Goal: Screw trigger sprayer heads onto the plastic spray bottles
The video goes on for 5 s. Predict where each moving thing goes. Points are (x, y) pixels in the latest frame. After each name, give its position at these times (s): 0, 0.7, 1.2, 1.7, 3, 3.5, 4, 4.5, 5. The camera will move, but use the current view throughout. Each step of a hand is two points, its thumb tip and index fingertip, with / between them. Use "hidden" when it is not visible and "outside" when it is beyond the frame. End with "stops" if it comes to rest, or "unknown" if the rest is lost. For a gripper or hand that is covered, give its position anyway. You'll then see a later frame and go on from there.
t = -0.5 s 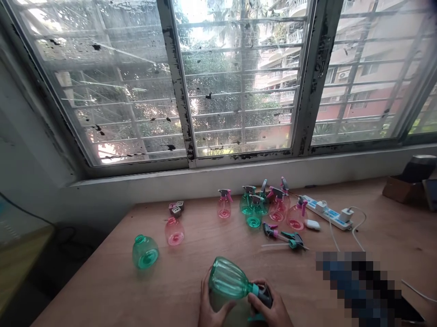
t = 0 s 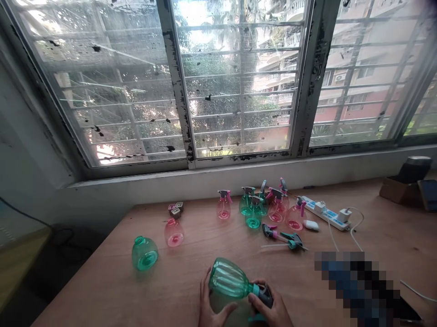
left hand: (229, 297)/(213, 272) (224, 292)/(211, 271) (221, 289)/(211, 271) (224, 292)/(210, 272) (227, 294)/(211, 273) stops

